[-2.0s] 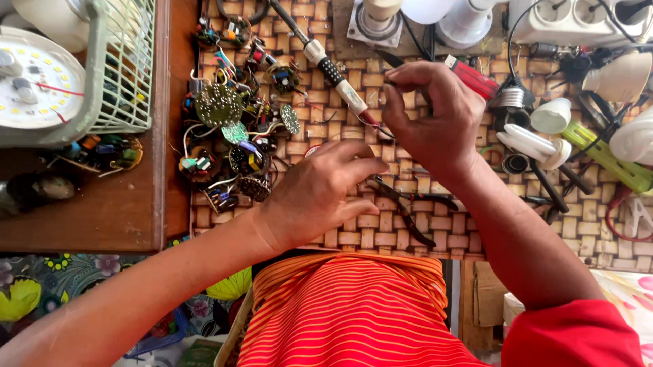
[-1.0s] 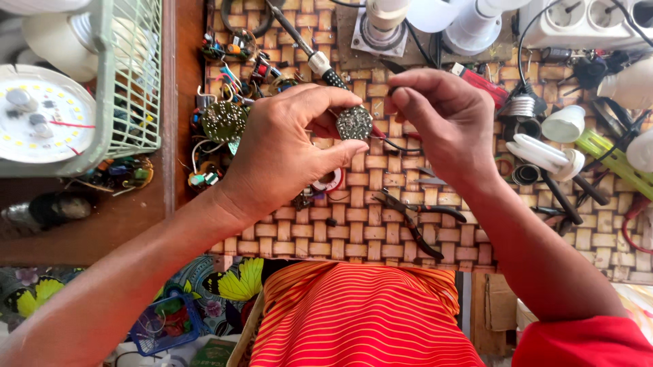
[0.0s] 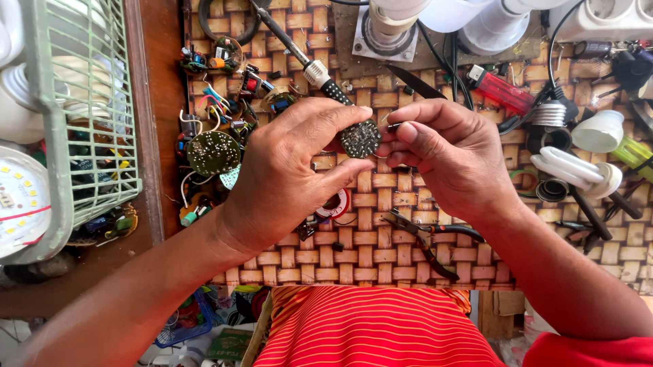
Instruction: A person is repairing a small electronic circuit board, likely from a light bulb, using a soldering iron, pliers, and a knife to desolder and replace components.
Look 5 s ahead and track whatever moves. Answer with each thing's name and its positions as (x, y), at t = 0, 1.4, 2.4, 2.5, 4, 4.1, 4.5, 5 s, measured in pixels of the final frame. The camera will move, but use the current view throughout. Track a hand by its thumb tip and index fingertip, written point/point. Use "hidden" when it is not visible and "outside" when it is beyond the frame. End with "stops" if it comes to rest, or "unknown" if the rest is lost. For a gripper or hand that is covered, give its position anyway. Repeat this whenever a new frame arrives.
tiny black component with wire leads: (393, 127) (397, 118) (393, 117) (391, 119) (380, 137) stops
left hand: (371, 165)/(364, 113) (343, 121)/(361, 121) (339, 111)/(363, 131) (343, 117)/(364, 129) (357, 144)/(369, 136) (355, 141)/(370, 138) (359, 152)/(378, 135) (359, 156)/(380, 135)
right hand: (404, 131)/(396, 119) (407, 120)/(400, 108) (403, 119)/(397, 108) (399, 120)/(394, 112) (386, 144)/(391, 132) (383, 147)/(391, 134) (381, 147)/(393, 136) (381, 148)/(391, 139)

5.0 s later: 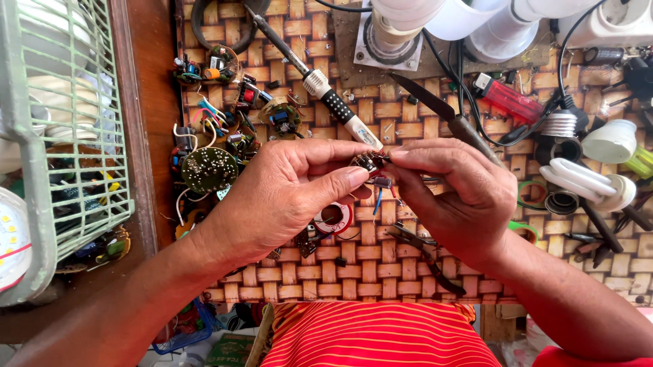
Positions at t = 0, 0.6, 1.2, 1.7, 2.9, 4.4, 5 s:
left hand: (365, 177)/(386, 153) (364, 175)/(382, 151) (364, 180)/(374, 151) (362, 177)/(379, 152) (363, 175)/(379, 159) (357, 168)/(378, 154) (356, 170)/(373, 157)
right hand: (388, 167)/(398, 158) (392, 167)/(386, 157) (389, 168)/(385, 157) (389, 170)/(382, 158) (383, 170)/(379, 159) (379, 175)/(385, 160) (378, 179)/(379, 168)

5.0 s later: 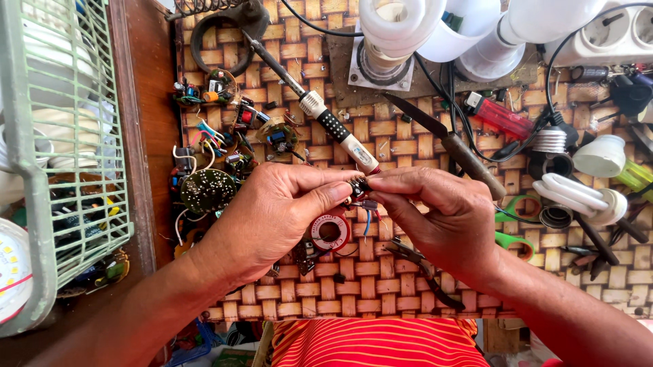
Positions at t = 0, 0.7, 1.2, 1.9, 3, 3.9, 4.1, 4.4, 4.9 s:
small round circuit board with wires: (357, 190) (359, 188) (359, 190) (362, 192) (366, 195) (369, 197) (369, 199) (358, 191) (352, 195)
left hand: (351, 189)/(367, 175) (351, 190)/(369, 175) (353, 193)/(369, 174) (355, 198)/(370, 177) (356, 205)/(369, 184) (363, 210)/(371, 182) (366, 217)/(374, 186) (371, 216)/(366, 173) (361, 208)/(357, 173)
right hand: (373, 197)/(373, 187) (374, 195)/(373, 186) (376, 197)/(374, 188) (378, 197)/(375, 192) (385, 203)/(381, 194) (393, 195)/(387, 193) (395, 196)/(388, 200) (381, 195)/(390, 184) (376, 215)/(372, 192)

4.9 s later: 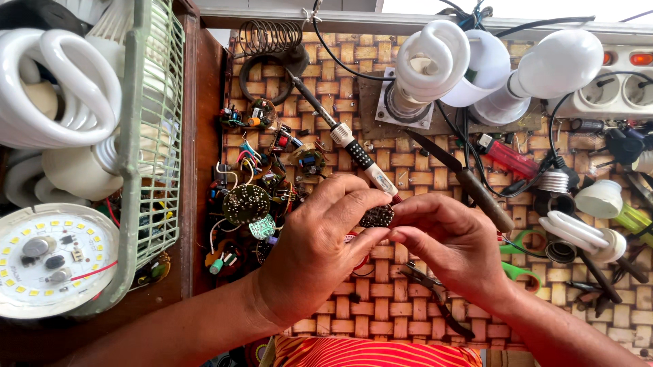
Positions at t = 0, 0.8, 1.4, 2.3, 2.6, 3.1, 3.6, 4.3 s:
small round circuit board with wires: (377, 216) (392, 226) (382, 220) (356, 195) stops
left hand: (386, 229)/(387, 197) (393, 233)/(404, 207) (387, 227)/(396, 208) (362, 200)/(364, 187) (361, 192)/(362, 181) (366, 195)/(369, 180) stops
right hand: (396, 236)/(393, 216) (404, 236)/(414, 225) (397, 234)/(399, 223) (391, 232)/(395, 203) (390, 217)/(401, 203) (385, 217)/(396, 209) (377, 218)/(387, 210) (370, 222)/(377, 214)

